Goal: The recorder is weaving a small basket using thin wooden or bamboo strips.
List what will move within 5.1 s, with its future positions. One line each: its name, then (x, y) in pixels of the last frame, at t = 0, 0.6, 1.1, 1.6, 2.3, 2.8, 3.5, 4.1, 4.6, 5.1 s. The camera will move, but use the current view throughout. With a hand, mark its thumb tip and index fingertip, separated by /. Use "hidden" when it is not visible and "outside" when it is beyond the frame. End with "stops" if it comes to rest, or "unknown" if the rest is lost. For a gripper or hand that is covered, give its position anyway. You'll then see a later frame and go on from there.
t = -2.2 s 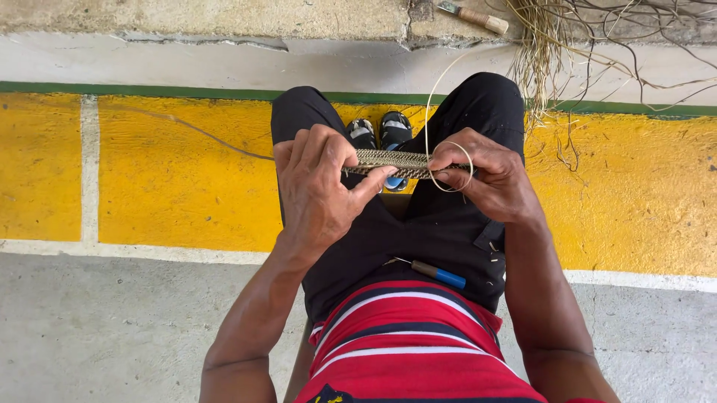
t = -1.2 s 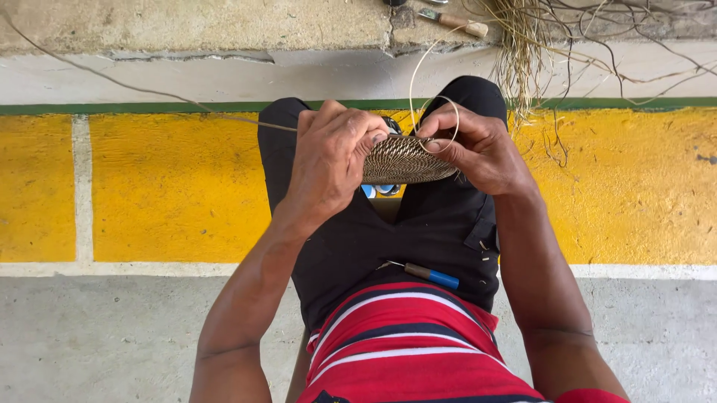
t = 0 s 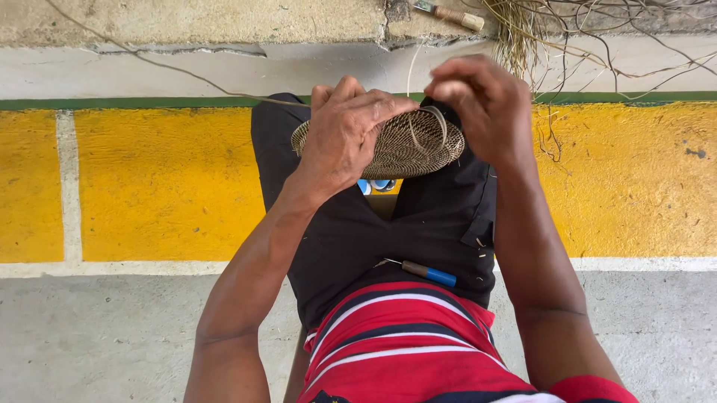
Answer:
thin pale weaving strip: (417, 103) (414, 104) (392, 66) (406, 82) (432, 111) (420, 153) (407, 49) (391, 71) (444, 20) (382, 66)
left hand: (387, 119)/(416, 108) (390, 120)/(414, 107) (385, 116)/(408, 108) (382, 112)/(400, 100) (384, 110)/(406, 95) (392, 118)/(411, 109) (395, 114)/(407, 109) (387, 109)/(400, 109) (380, 96)/(390, 86) (390, 95)/(395, 88)
right hand: (441, 84)/(439, 79) (420, 62)/(405, 59) outside/(406, 9) unknown

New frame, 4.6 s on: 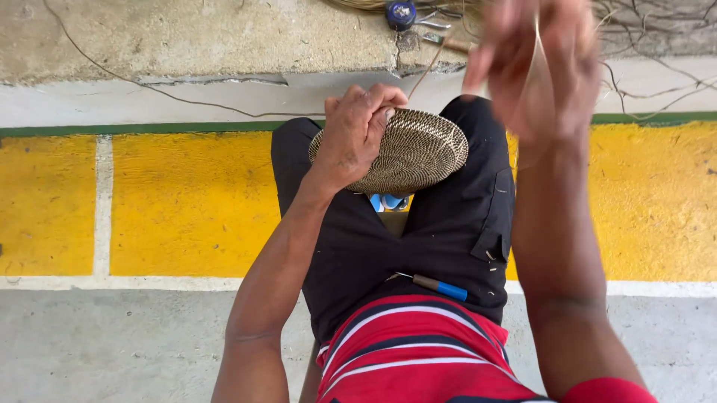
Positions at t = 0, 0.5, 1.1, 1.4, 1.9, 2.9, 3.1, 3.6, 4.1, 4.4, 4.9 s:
round woven basket: (389, 150) (386, 152) (387, 152) (387, 152) (387, 152) (388, 158) (387, 160) (395, 164) stops
thin pale weaving strip: (448, 39) (393, 81) (428, 27) (421, 31) (424, 28) (431, 140) (438, 167) (421, 190) (427, 162) (397, 81) (395, 94)
left hand: (391, 109)/(401, 100) (400, 107)/(405, 102) (394, 117)/(399, 108) (394, 117)/(394, 106) (395, 121)/(395, 109) (392, 141)/(398, 133) (393, 140)/(405, 129) (392, 150)/(412, 136) (395, 144)/(413, 131) (396, 139)/(415, 126) (394, 134)/(409, 126)
right hand: (532, 24)/(502, 39) (433, 151)/(424, 153) (428, 121)/(434, 117) (422, 122)/(429, 117) (422, 119)/(428, 119) (408, 106)/(408, 110) (422, 125)/(420, 126) (403, 133)/(395, 131) (406, 111)/(397, 109) (418, 16)/(408, 32) (388, 35)/(411, 61)

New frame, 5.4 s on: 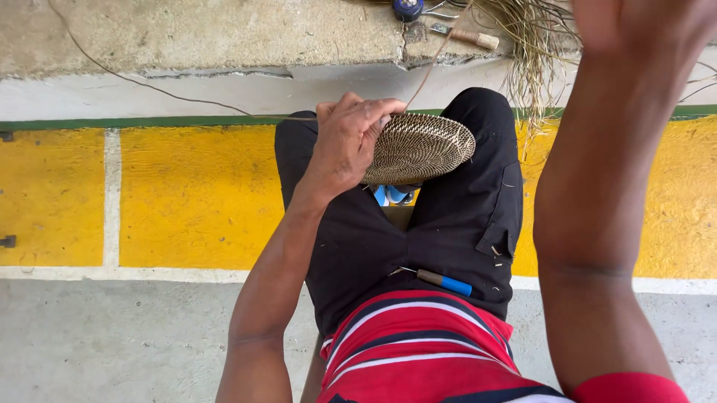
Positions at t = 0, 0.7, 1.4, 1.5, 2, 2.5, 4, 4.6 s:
blue-handled awl: (441, 281) (441, 281) (441, 281) (441, 281) (441, 281) (442, 266) (434, 183) (429, 185)
thin pale weaving strip: (439, 50) (464, 33) (478, 70) (477, 69) (405, 48) (445, 19) (462, 83) (456, 92)
left hand: (388, 117)/(402, 104) (387, 113)/(405, 98) (392, 113)/(408, 98) (392, 114)/(409, 98) (391, 101)/(382, 94) (403, 136)/(388, 113) (408, 153)/(392, 138) (408, 158)/(392, 139)
right hand: outside/(568, 2) (417, 116)/(424, 112) (411, 121)/(415, 115) (411, 122)/(415, 116) (436, 206)/(443, 202) (437, 280)/(440, 259) (417, 182)/(416, 151) (417, 184)/(414, 150)

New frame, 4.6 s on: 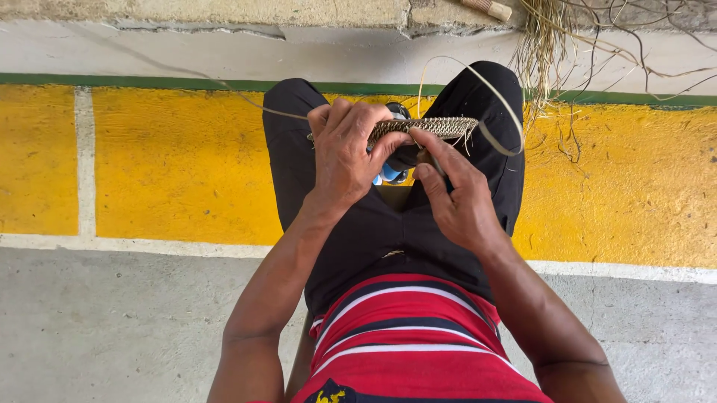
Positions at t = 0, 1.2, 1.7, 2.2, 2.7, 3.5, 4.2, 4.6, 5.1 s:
round woven basket: (394, 130) (393, 126) (393, 123) (394, 117) (400, 121) (404, 140) (408, 128) (395, 155) (395, 156)
blue-handled awl: (432, 170) (422, 163) (438, 159) (479, 103) (481, 107) (435, 188) (442, 251) (437, 265) (437, 265)
thin pale weaving strip: (467, 66) (472, 46) (426, 46) (416, 17) (418, 8) (477, 75) (442, 34) (475, 149) (476, 183)
left hand: (409, 139)/(393, 116) (402, 133)/(384, 114) (404, 123)/(384, 99) (391, 87)/(389, 82) (389, 96)/(386, 89) (410, 138)/(409, 129) (406, 113)/(401, 111) (401, 173)/(392, 160) (405, 198)/(379, 188)
right hand: (418, 167)/(416, 130) (411, 164)/(405, 125) (429, 157)/(425, 119) (446, 96)/(456, 94) (447, 102)/(460, 89) (417, 181)/(429, 147) (432, 260)/(429, 226) (428, 178)/(440, 161) (421, 185)/(440, 171)

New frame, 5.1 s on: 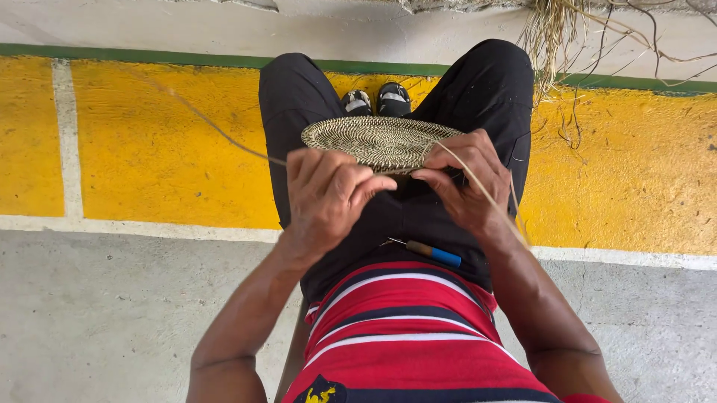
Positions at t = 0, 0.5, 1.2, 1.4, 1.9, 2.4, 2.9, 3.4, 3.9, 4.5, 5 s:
round woven basket: (387, 143) (385, 128) (386, 115) (387, 113) (390, 113) (386, 113) stops
thin pale weaving strip: (470, 174) (446, 30) (481, 11) (464, 12) outside (453, 163) (450, 10) (445, 21) (440, 37) (442, 23) (441, 134)
left hand: (397, 189)/(370, 177) (398, 101)/(405, 94) (404, 72)/(432, 55) (402, 70)/(434, 52) (404, 73)/(438, 53) (404, 77)/(437, 61) (408, 72)/(435, 61) (406, 77)/(431, 73) (403, 72)/(423, 61) (405, 70)/(427, 58) (409, 74)/(433, 59)
right hand: (414, 175)/(434, 160) (441, 111)/(446, 103) outside (597, 12)/outside (476, 79)/(493, 72) (453, 63)/(447, 52) outside unknown

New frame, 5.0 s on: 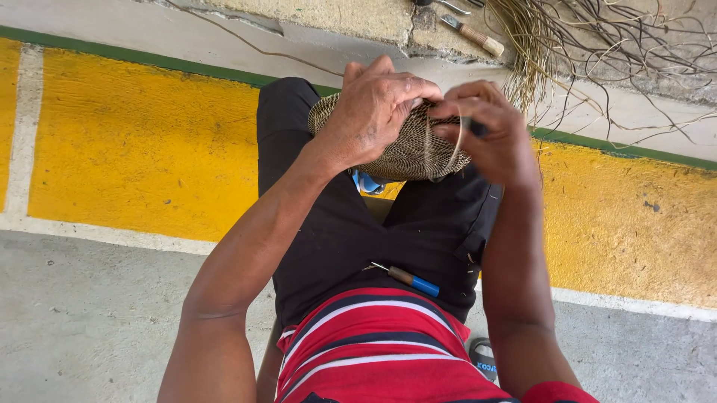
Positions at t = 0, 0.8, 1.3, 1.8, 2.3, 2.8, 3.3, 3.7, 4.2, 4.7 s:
thin pale weaving strip: (439, 162) (442, 107) (454, 40) (444, 74) (449, 71) (491, 83) (427, 188) (434, 82) (414, 68) hidden
left hand: (418, 107)/(441, 97) (419, 107)/(441, 103) (418, 97)/(432, 83) (410, 98)/(431, 89) (413, 100)/(433, 91) (415, 108)/(435, 96) (418, 114)/(440, 107) (417, 116)/(433, 112) (418, 111)/(432, 110) (413, 108)/(422, 95)
right hand: (439, 115)/(447, 106) (462, 54)/(448, 74) outside (459, 102)/(471, 98) (440, 106)/(446, 109) (426, 118)/(433, 109) (434, 108)/(425, 105) (471, 38)/(465, 45) outside/(430, 25) unknown

